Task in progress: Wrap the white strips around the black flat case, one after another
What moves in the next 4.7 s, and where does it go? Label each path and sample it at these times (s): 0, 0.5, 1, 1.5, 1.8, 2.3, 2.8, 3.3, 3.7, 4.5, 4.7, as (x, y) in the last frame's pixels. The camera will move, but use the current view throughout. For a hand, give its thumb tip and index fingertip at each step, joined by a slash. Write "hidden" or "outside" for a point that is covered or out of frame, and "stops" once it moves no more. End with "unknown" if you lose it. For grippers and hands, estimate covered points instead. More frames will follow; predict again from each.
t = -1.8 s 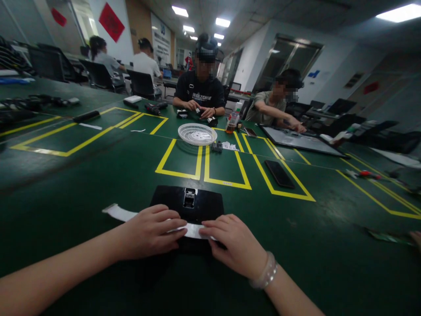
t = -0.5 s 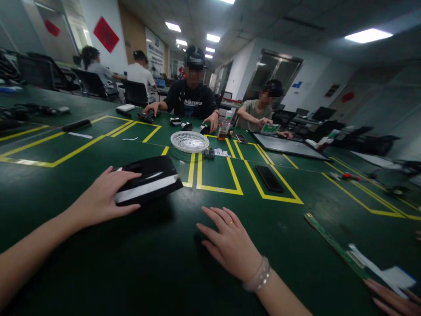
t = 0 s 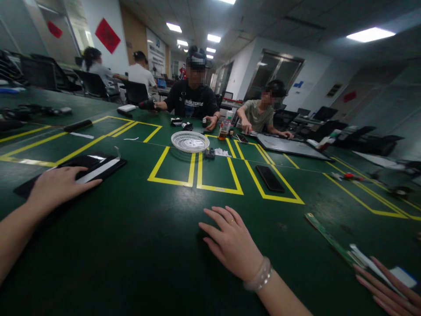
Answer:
black flat case: (72, 180) (73, 177) (73, 177) (80, 176) (83, 176) (178, 223) (175, 220) (173, 221) (165, 210) (89, 174) (88, 177)
white flat ribbon strip: (78, 182) (90, 185) (167, 232) (210, 183) (225, 183) (230, 186) (164, 228) (162, 229) (149, 220) (89, 186) (89, 186)
left hand: (101, 178)/(85, 169) (107, 181)/(101, 174) (160, 237)/(177, 222) unknown
right hand: (208, 237)/(199, 225) (208, 237)/(198, 225) (199, 243)/(188, 231) (235, 199)/(226, 198) (237, 200)/(229, 200) (234, 201)/(230, 190) (207, 238)/(188, 229) (203, 239)/(188, 224) (209, 231)/(197, 215) stops

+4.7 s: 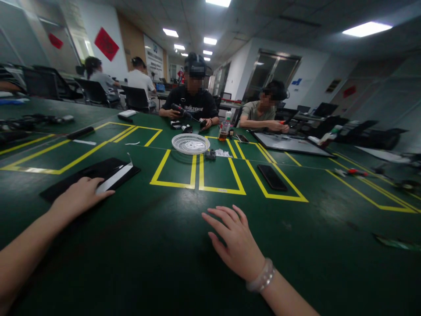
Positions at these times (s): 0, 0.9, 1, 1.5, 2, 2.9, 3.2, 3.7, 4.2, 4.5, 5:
black flat case: (92, 181) (92, 181) (92, 181) (98, 184) (180, 231) (178, 229) (178, 230) (129, 180) (71, 184) stops
white flat ribbon strip: (93, 192) (178, 213) (192, 194) (236, 205) (235, 202) (167, 237) (166, 238) (116, 192) (74, 188) (82, 189) (151, 222)
left hand: (113, 187)/(103, 180) (149, 209)/(151, 189) (133, 193)/(125, 174) (122, 188)/(107, 172) (170, 263)/(185, 220) (170, 266)/(182, 232) (168, 267)/(185, 223) (136, 200)/(135, 180) (96, 185)/(88, 176) (99, 184)/(96, 180) (152, 226)/(165, 215)
right hand: (214, 231)/(202, 215) (212, 227)/(210, 216) (224, 212)/(223, 202) (238, 201)/(235, 196) (237, 200)/(236, 194) (200, 251)/(193, 244) (202, 246)/(193, 236) (212, 233)/(203, 223) (212, 234)/(203, 225) (211, 234)/(203, 226) (206, 248)/(196, 225)

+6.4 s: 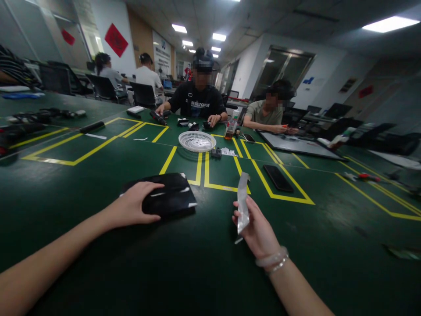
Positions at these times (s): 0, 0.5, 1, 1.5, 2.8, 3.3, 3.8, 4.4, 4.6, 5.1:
black flat case: (159, 197) (187, 231) (185, 228) (185, 228) (138, 186) (102, 183) (54, 179) stops
white flat ribbon strip: (243, 204) (211, 188) (167, 239) (168, 239) (123, 195) (95, 187) (66, 180) (175, 236) (173, 228) (176, 223)
left hand: (157, 215)/(161, 186) (171, 248)/(187, 222) (171, 237)/(163, 242) (168, 230)/(162, 238) (142, 190)/(142, 178) unknown
right hand: (244, 198)/(242, 194) (223, 219)/(216, 203) (203, 252)/(190, 245) (202, 252)/(192, 245) (212, 234)/(201, 226) (211, 236)/(201, 228) (211, 237)/(200, 230) (202, 255)/(194, 229) (200, 254)/(196, 228) (207, 243)/(202, 221)

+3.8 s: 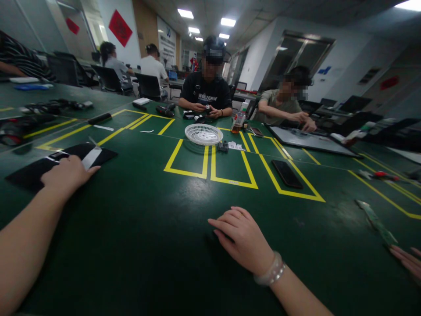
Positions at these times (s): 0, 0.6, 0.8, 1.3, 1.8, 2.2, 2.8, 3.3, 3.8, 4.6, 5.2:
black flat case: (63, 167) (63, 167) (63, 167) (63, 167) (63, 167) (65, 168) (140, 173) (192, 217) (188, 218) (188, 218) (186, 209)
white flat ribbon strip: (78, 169) (183, 227) (181, 219) (183, 215) (224, 184) (269, 199) (272, 202) (277, 185) (173, 233) (180, 227) (182, 216)
left hand: (105, 161)/(87, 170) (176, 230)/(193, 219) (173, 223)/(189, 213) (169, 213)/(181, 202) (150, 178)/(148, 158) (99, 160)/(76, 163) (153, 184)/(148, 169) (178, 250)/(199, 222) (188, 300)/(200, 287) (187, 255)/(197, 229) (183, 237)/(189, 197)
right hand: (218, 230)/(208, 222) (209, 246)/(202, 221) (208, 246)/(203, 220) (215, 236)/(210, 214) (240, 202)/(238, 192) (271, 194)/(266, 193) (274, 197)/(268, 191) (270, 195)/(265, 180) (215, 231)/(203, 221) (215, 236)/(209, 230) (224, 221)/(216, 212)

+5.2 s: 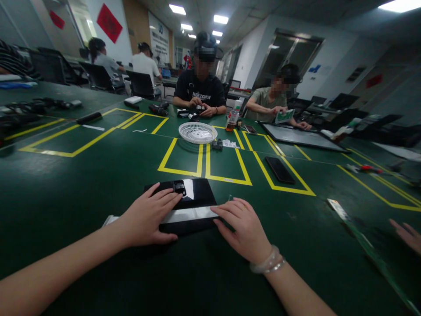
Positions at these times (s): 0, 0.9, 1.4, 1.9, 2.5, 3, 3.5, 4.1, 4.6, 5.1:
black flat case: (180, 208) (112, 185) (53, 166) (53, 166) (53, 166) (54, 167) (122, 189) (190, 213) stops
white flat ribbon strip: (176, 215) (111, 185) (79, 170) (181, 216) (247, 166) (278, 185) (269, 190) (267, 185) (183, 226) (181, 218)
right hand: (218, 218)/(210, 209) (216, 222)/(208, 215) (216, 222)/(208, 216) (210, 234)/(203, 209) (251, 187)/(251, 183) (271, 186)/(273, 190) (269, 192)/(265, 191) (267, 187)/(262, 182) (211, 229)/(203, 226) (211, 227)/(204, 217)

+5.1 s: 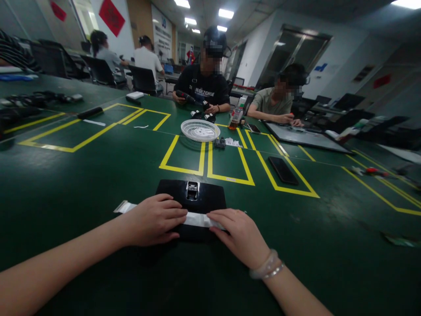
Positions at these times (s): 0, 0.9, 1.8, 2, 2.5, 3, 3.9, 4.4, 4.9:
black flat case: (190, 211) (190, 211) (134, 165) (89, 156) (50, 163) (50, 163) (50, 163) (68, 162) (83, 162)
white flat ribbon strip: (183, 218) (183, 218) (123, 172) (84, 164) (58, 166) (93, 170) (241, 181) (255, 199) (254, 195)
left hand: (178, 235)/(188, 222) (173, 240)/(197, 210) (137, 168)/(134, 156) (103, 156)/(87, 151) (98, 158)/(72, 164) (119, 167)/(118, 154) (136, 168)/(130, 153) unknown
right hand: (213, 227)/(206, 217) (217, 223)/(207, 213) (218, 224)/(209, 211) (217, 224)/(208, 211) (217, 225)/(208, 211) (217, 225)/(208, 211) (246, 194)/(239, 192) (257, 189)/(250, 186) (257, 188)/(250, 184)

